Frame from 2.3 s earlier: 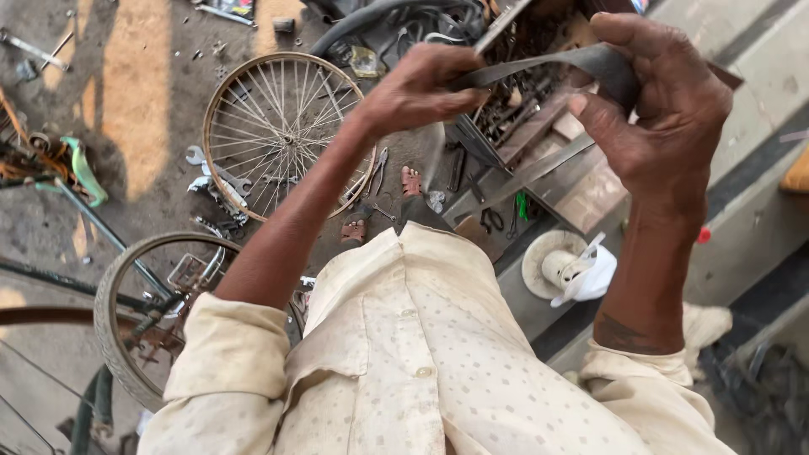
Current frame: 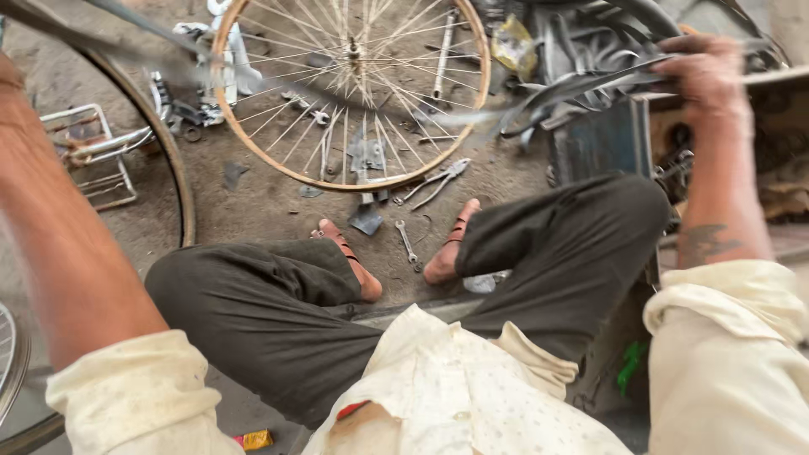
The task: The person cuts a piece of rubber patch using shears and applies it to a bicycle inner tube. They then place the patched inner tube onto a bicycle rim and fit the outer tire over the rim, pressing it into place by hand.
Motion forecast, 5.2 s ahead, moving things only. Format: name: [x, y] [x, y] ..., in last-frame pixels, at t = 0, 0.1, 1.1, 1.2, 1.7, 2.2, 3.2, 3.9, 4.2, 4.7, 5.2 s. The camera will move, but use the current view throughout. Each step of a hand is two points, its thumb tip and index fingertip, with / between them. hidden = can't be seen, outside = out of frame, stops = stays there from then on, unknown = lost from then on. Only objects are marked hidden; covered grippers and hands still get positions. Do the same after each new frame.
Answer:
long grey rubber rim strip: [379, 111] [363, 150] [406, 135] [407, 141] [418, 155] [419, 157] [431, 173] [432, 173] [430, 182] [432, 182] [427, 174]
right hand: [659, 60]/[657, 33] [636, 75]/[632, 54] [413, 129]/[410, 104] [418, 125]/[416, 99] [432, 120]/[438, 84] [437, 124]/[437, 98] [435, 129]/[441, 120] [439, 132]/[442, 126] [436, 135]/[439, 131] [435, 141]/[438, 133] [448, 134]/[448, 129]

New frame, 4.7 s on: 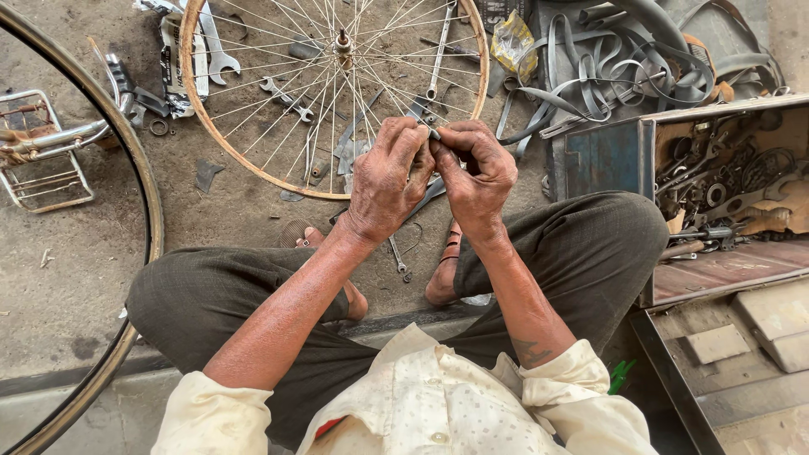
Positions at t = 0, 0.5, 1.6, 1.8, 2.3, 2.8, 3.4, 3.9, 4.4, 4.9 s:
long grey rubber rim strip: [429, 190] [423, 180] [419, 201] [412, 206] [415, 229] [483, 229] [368, 174] [347, 166] [349, 167] [382, 177]
large black-handled shears: hidden hidden hidden hidden [593, 360] [593, 360] hidden hidden hidden [703, 37]
left hand: [433, 153]/[424, 133] [430, 139]/[428, 130] [427, 139]/[418, 133] [414, 126]/[410, 125] [386, 127]/[388, 127] [402, 161]/[401, 148] [385, 110]/[376, 92] [368, 79]/[362, 65] [372, 71]/[367, 60] [421, 98]/[417, 82]
right hand: [434, 144]/[438, 135] [448, 137]/[448, 130] [430, 154]/[425, 134] [420, 160]/[416, 128] [397, 139]/[401, 127] [407, 114]/[424, 78] [572, 355]/[570, 349] unknown

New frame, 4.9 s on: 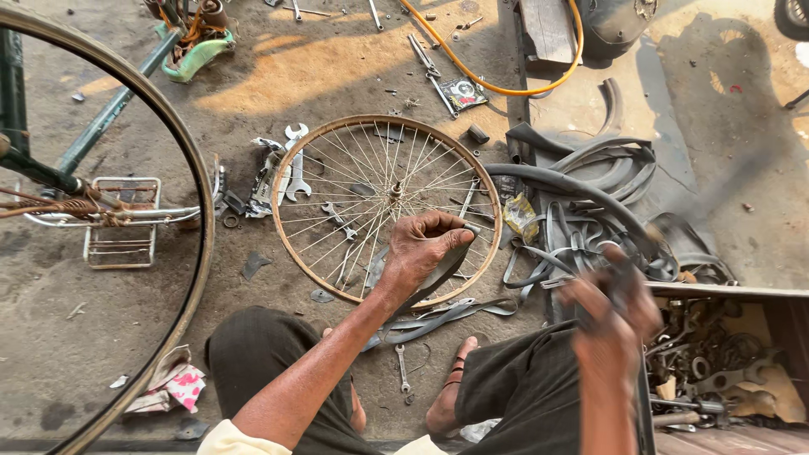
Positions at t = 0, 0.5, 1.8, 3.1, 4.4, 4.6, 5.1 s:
long grey rubber rim strip: [427, 288] [407, 269] [413, 276] [428, 307] [399, 277] [400, 276] [418, 281]
large black-handled shears: [664, 234] [492, 160] [471, 162] [461, 171] [449, 174] [452, 174] [470, 166]
left hand: [470, 237]/[467, 226] [440, 222]/[439, 216] [434, 221]/[434, 213] [435, 223]/[426, 219] [420, 215]/[419, 208] [420, 212]/[418, 204] [428, 219]/[431, 209]
right hand: [582, 286]/[603, 257] [455, 218]/[480, 178] [446, 219]/[464, 181] [434, 221]/[465, 184] [432, 237]/[456, 186] [434, 233]/[456, 185] [441, 220]/[469, 179]

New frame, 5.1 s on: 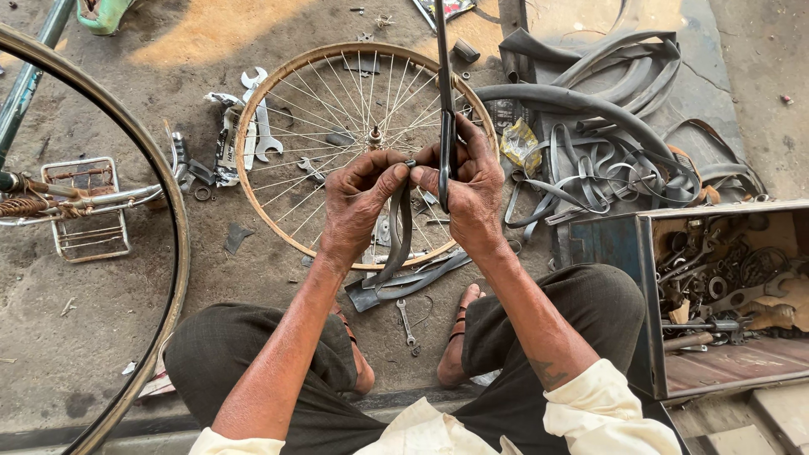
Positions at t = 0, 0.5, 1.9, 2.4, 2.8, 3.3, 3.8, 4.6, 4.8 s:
long grey rubber rim strip: [399, 246] [401, 244] [356, 239] [360, 240] [362, 239] [366, 243] [366, 241] [368, 238] [361, 240]
large black-handled shears: [447, 99] [452, 95] [387, 165] [392, 167] [393, 170] [398, 172] [402, 170] [424, 128] [646, 141]
left hand: [402, 174]/[405, 160] [406, 180]/[405, 164] [345, 159]/[344, 138] [349, 162]/[350, 145] [359, 165]/[362, 150] [368, 164]/[368, 149] [368, 160]/[371, 148] [366, 150]/[370, 137] [362, 145]/[369, 121]
right hand: [418, 174]/[448, 115] [418, 173]/[452, 112] [411, 262]/[423, 158] [412, 244]/[427, 159] [404, 254]/[427, 160] [405, 247]/[423, 168] [417, 237]/[429, 173] [425, 199]/[444, 139] [587, 168]/[652, 108]

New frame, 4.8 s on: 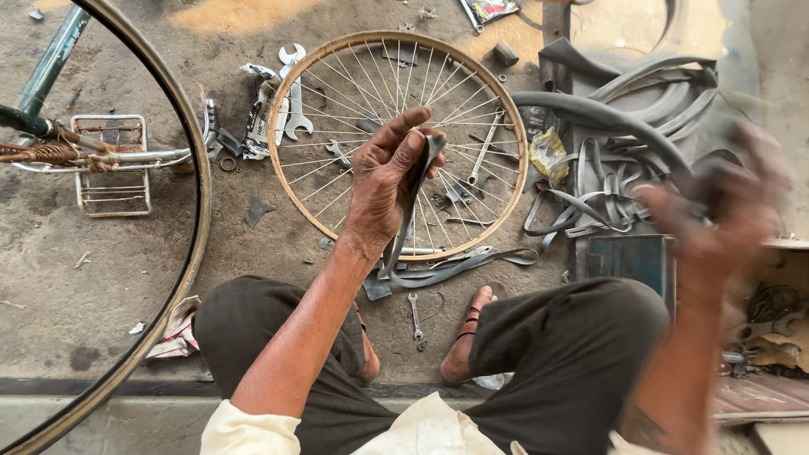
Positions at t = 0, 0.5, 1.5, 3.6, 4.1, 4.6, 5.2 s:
long grey rubber rim strip: [399, 235] [397, 246] [438, 277] [473, 326] [464, 296] [459, 295] [411, 234]
rusty spoked bicycle wheel without tire: [398, 142] [398, 142] [398, 142] [432, 124] [424, 131] [445, 157] [437, 125]
left hand: [415, 139]/[423, 116] [437, 162]/[443, 115] [449, 218]/[501, 190] [378, 83]/[355, 65] [447, 91]/[429, 44] [518, 89]/[484, 4] [432, 174]/[404, 136]
right hand: [646, 191]/[724, 138] [576, 422]/[590, 408] [486, 254]/[472, 231] [491, 383]/[489, 369] [470, 360]/[470, 345] [481, 355]/[477, 338] [444, 122]/[434, 105]

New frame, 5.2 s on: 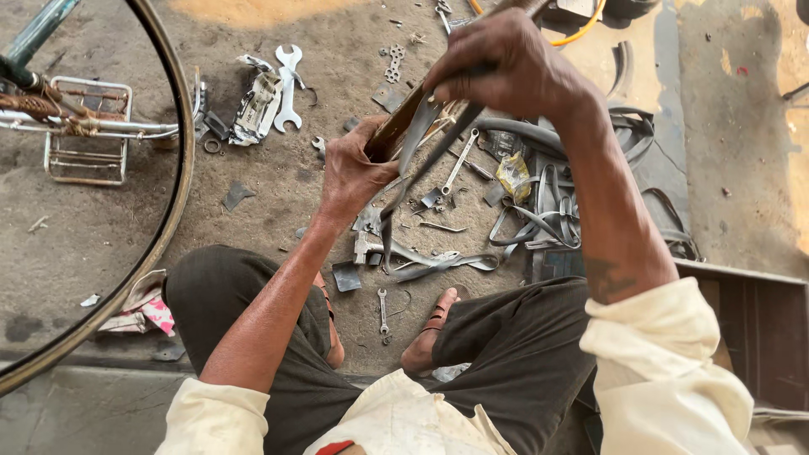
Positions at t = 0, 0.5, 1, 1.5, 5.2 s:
long grey rubber rim strip: [398, 196] [417, 178] [427, 176] [450, 164] [374, 179]
rusty spoked bicycle wheel without tire: [430, 107] [424, 96] [416, 107] [433, 110] [411, 103]
left hand: [417, 160]/[396, 125] [401, 121]/[389, 133] [345, 166]/[342, 182] [350, 180]/[341, 197] [239, 115]/[220, 74]
right hand: [436, 103]/[430, 89] [414, 62]/[412, 47] [442, 53]/[438, 37] [467, 57]/[462, 49] unknown

